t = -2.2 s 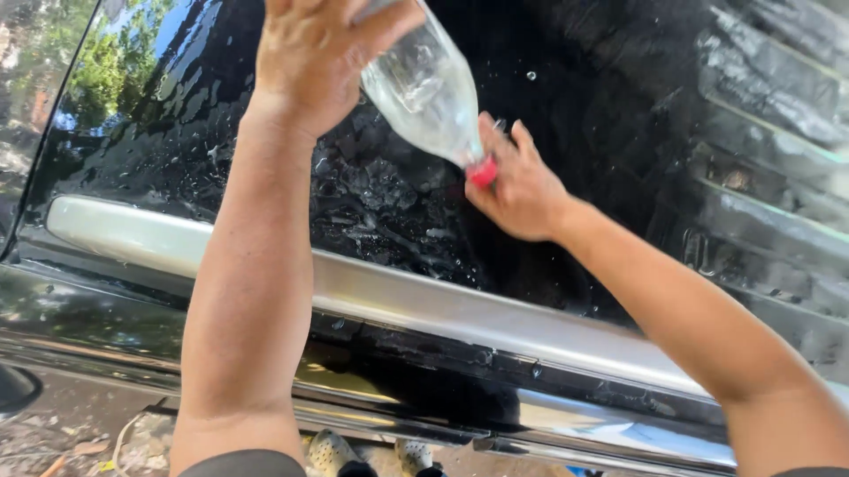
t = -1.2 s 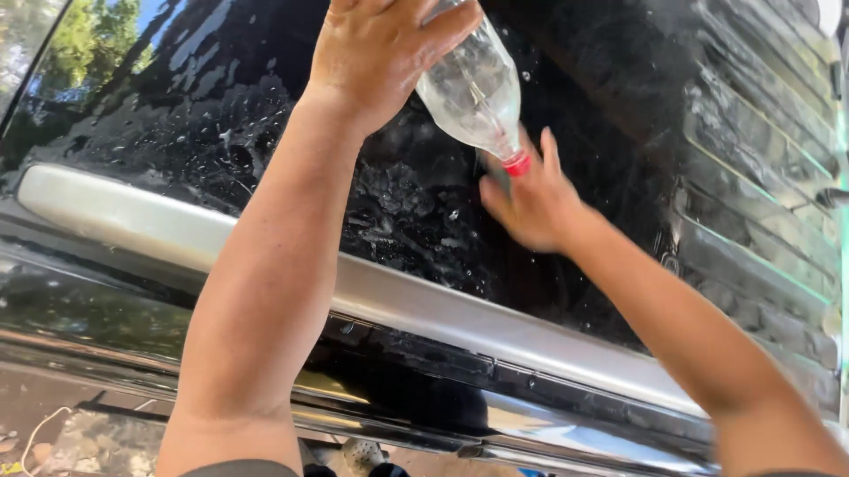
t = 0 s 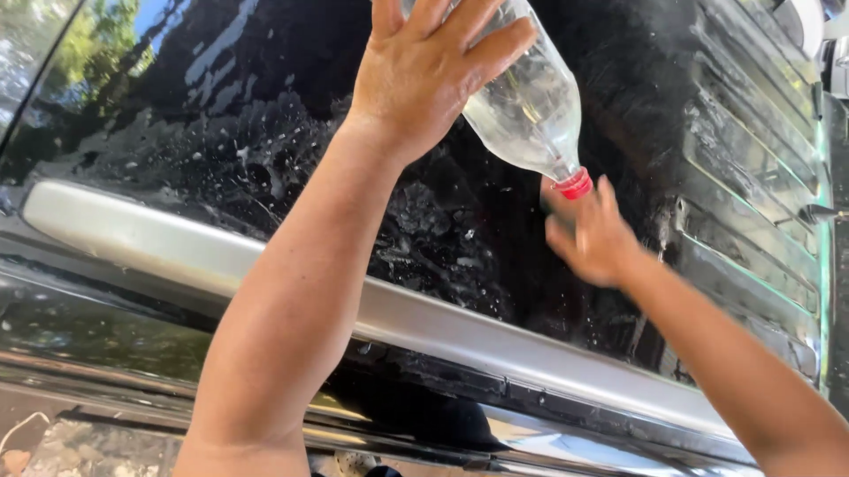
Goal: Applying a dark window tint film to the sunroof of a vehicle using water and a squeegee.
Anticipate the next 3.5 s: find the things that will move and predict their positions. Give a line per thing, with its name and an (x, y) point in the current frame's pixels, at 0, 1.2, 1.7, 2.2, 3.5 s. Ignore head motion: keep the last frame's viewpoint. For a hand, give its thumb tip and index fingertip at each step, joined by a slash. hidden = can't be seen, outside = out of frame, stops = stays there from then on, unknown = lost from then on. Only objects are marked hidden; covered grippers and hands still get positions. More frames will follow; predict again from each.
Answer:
clear plastic bottle with red cap: (504, 73) (441, 80) (455, 69) hidden (486, 58)
gray-green sandpaper sheet: (557, 212) (466, 229) (484, 252) (473, 260) (577, 158)
left hand: (473, 65)/(508, 37) (422, 55)/(437, 38) (426, 37)/(435, 25) unknown
right hand: (550, 237)/(547, 185) (470, 258)/(457, 203) (486, 279)/(462, 227) (471, 284)/(453, 232) (553, 183)/(564, 144)

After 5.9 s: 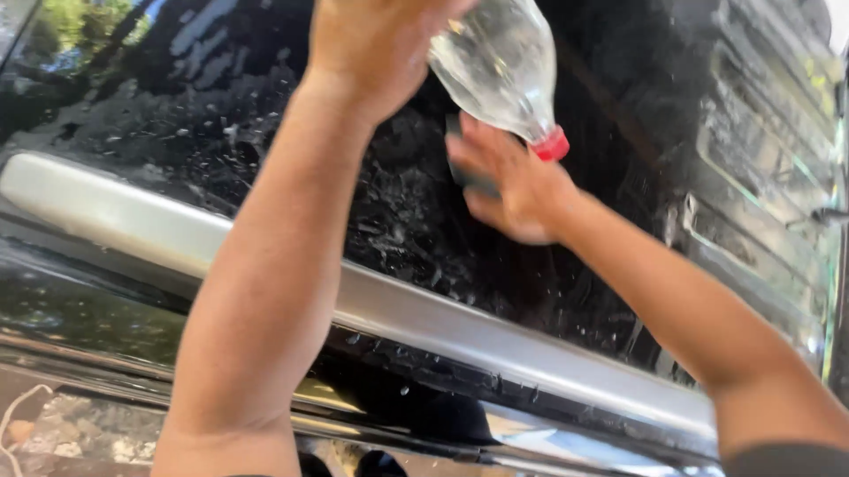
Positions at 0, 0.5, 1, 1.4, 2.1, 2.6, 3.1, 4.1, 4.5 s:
clear plastic bottle with red cap: hidden (433, 39) (492, 88) (679, 217) (709, 256) (790, 283) (766, 263) (815, 271) (800, 282)
gray-green sandpaper sheet: (470, 162) (570, 266) (685, 199) (745, 203) outside (713, 148) (591, 258) (632, 328) (570, 326)
right hand: (472, 209)/(457, 157) (591, 284)/(572, 255) (680, 208)/(681, 194) (801, 226)/(695, 174) outside outside (767, 356)/(809, 255) (816, 281)/(848, 275) (807, 297)/(816, 288)

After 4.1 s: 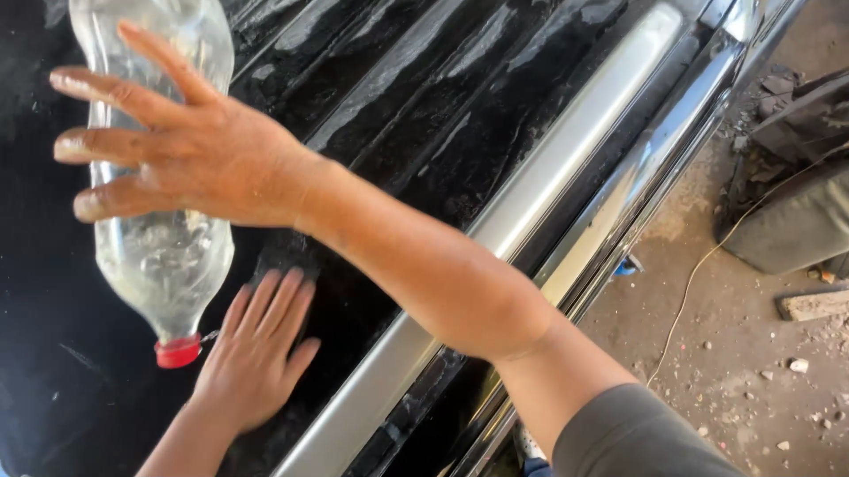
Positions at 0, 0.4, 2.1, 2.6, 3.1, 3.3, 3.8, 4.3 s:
clear plastic bottle with red cap: (159, 152) (187, 152) (144, 256) (174, 228) (184, 206) (204, 185) (226, 153) (232, 159)
gray-green sandpaper sheet: (284, 265) (241, 353) hidden (265, 268) (253, 263) (233, 280) (181, 325) (270, 339)
left hand: (318, 342)/(306, 281) (286, 423)/(275, 360) (321, 307)/(316, 251) (297, 318)/(280, 270) (274, 294)/(250, 247) (254, 344)/(229, 297) (237, 362)/(197, 325) (290, 371)/(266, 330)
right hand: (151, 175)/(87, 208) (168, 188)/(153, 183) (149, 196)/(112, 204) (192, 188)/(147, 216) (219, 150)/(157, 175) (238, 151)/(204, 169) (237, 157)/(201, 170) (231, 164)/(202, 185)

